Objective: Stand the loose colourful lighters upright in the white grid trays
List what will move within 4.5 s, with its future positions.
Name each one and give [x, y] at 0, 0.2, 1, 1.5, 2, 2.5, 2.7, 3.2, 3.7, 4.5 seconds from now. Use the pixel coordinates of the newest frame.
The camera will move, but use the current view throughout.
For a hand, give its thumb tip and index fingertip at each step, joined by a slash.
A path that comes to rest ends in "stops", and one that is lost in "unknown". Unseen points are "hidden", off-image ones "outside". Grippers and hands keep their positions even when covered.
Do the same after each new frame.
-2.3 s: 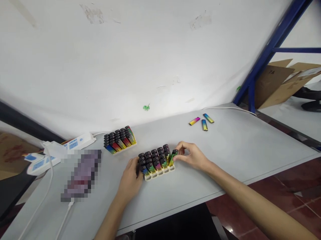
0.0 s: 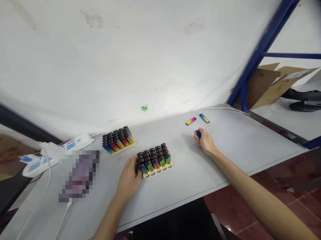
blue and yellow lighter: hidden [198, 134] [148, 174] [143, 177] [143, 175] stops
blue and yellow lighter: [204, 118] [204, 118] [204, 118] [204, 118] [204, 118] [204, 118] [202, 117] [199, 123] [201, 128] [194, 130]
pink and yellow lighter: [191, 121] [191, 121] [191, 121] [191, 121] [191, 121] [190, 122] [190, 122] [190, 129] [188, 131] [188, 131]

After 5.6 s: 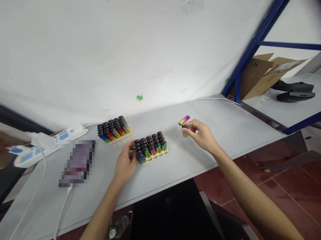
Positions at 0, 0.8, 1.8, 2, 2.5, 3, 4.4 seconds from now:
blue and yellow lighter: [186, 129] [145, 158] [148, 155] stops
pink and yellow lighter: [184, 120] [184, 120] [184, 120] [183, 121] [183, 122] [191, 123] [182, 124]
left hand: [135, 152]/[135, 142] [150, 161]/[135, 139] [150, 159]/[137, 141] [151, 160]/[137, 140] [151, 158]/[137, 143] stops
right hand: [182, 129]/[184, 129] [147, 162]/[145, 157] [179, 118]/[177, 117] [182, 119]/[182, 117] [184, 121]/[183, 124] [194, 111]/[189, 124] [182, 122]/[182, 128]

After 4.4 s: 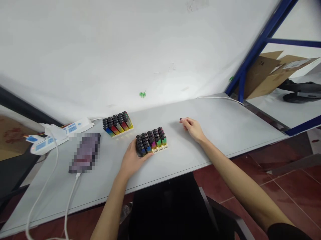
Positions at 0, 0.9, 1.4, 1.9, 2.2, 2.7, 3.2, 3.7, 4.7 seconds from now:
pink and yellow lighter: [183, 121] [155, 147] stops
white grid tray of lighters: [151, 142] [151, 142] [151, 142] [152, 143] [152, 143] [129, 143] [122, 135] [125, 126] [125, 122]
white grid tray of lighters: [118, 125] [118, 125] [118, 125] [118, 125] [118, 125] [118, 125] [116, 121] [121, 114] [123, 110]
left hand: [151, 152]/[139, 137] [152, 152]/[141, 137] [152, 153]/[140, 137] [151, 153]/[140, 137] [151, 152]/[140, 138] [132, 152]/[121, 142] [125, 142]/[114, 133] [126, 133]/[118, 125] [128, 153]/[122, 144]
right hand: [182, 119]/[182, 125] [153, 152]/[153, 147] [153, 140]/[154, 137] [165, 127]/[159, 138] [164, 127]/[160, 137] [169, 123]/[165, 129] [167, 130]/[166, 134] [177, 142]/[178, 136] [177, 140]/[178, 134]

